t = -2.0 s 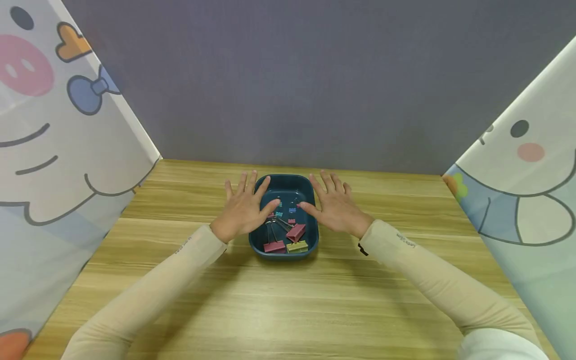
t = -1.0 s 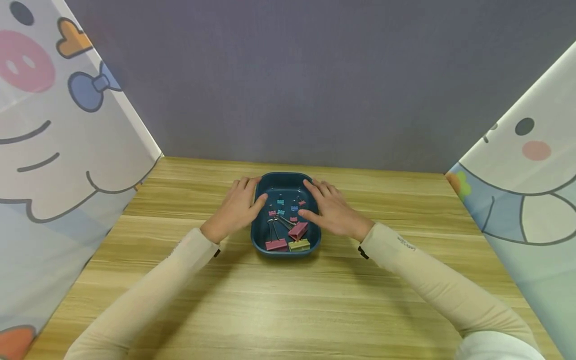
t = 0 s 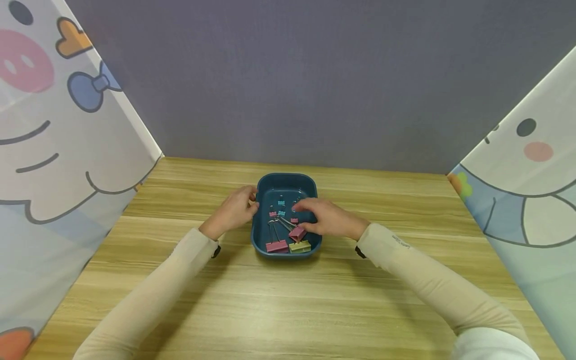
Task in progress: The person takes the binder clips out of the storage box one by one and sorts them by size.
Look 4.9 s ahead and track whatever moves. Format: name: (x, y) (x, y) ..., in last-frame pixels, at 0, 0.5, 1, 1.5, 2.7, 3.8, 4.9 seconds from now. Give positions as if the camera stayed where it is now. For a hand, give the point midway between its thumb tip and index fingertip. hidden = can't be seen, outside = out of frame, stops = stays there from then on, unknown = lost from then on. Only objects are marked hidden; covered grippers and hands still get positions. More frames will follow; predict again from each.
large pink binder clip: (298, 233) (298, 231) (298, 231) (298, 232) (294, 230) (323, 200) (332, 202)
right hand: (295, 222) (294, 236) (297, 233) (299, 236) (295, 235) (327, 204) (336, 207)

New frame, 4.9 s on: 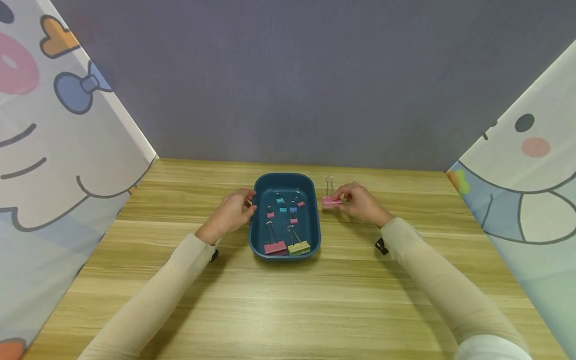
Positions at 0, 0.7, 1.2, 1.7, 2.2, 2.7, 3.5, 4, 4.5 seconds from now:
right hand: (335, 206) (332, 209) (332, 210) (332, 205) (321, 204) (305, 219) (286, 236) (278, 247) (278, 251)

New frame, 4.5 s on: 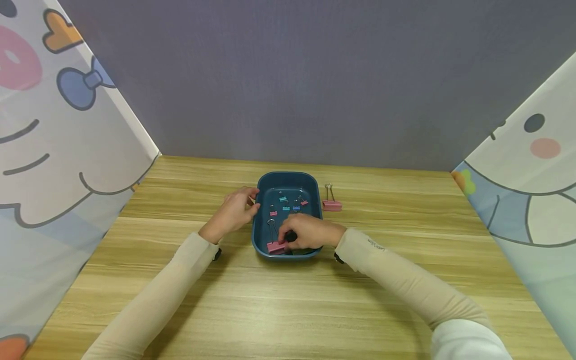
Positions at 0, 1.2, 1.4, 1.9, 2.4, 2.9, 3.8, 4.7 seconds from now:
large pink binder clip: (278, 246) (280, 239) (283, 234) (290, 223) (310, 210) (332, 202) (354, 203) (350, 206)
right hand: (281, 251) (284, 242) (287, 237) (296, 227) (317, 215) (340, 206) (361, 207) (358, 210)

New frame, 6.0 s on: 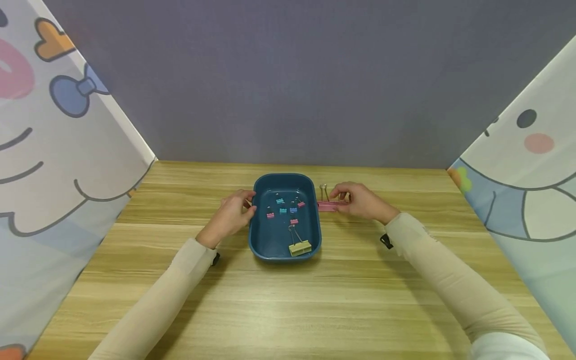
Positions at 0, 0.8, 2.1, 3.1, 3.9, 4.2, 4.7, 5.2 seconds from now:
right hand: (334, 206) (313, 216) (297, 248) (299, 250) (298, 252) (298, 248) stops

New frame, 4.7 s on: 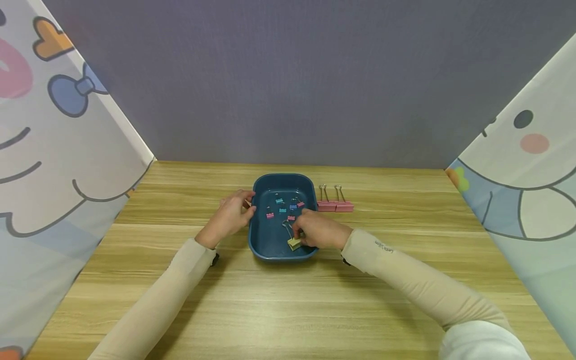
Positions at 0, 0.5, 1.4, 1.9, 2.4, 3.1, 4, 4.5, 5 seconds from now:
large yellow binder clip: (296, 242) (293, 240) (294, 227) (312, 216) (331, 209) (356, 205) (367, 206) (364, 206) (361, 208)
right hand: (299, 246) (296, 247) (295, 233) (315, 221) (337, 213) (361, 209) (373, 209) (371, 208) (367, 208)

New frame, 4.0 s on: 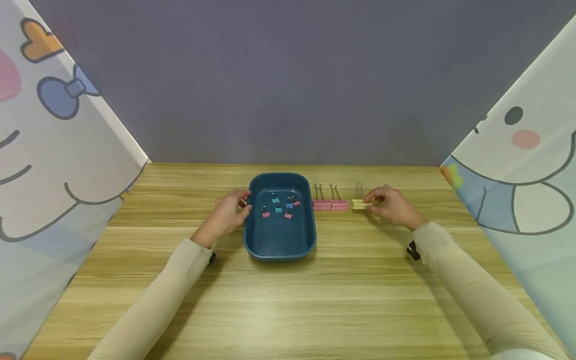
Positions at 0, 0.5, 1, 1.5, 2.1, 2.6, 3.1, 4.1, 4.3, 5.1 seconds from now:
right hand: (368, 207) (367, 206) (362, 206) (357, 204) (333, 207) (316, 207) (295, 214) (287, 221) stops

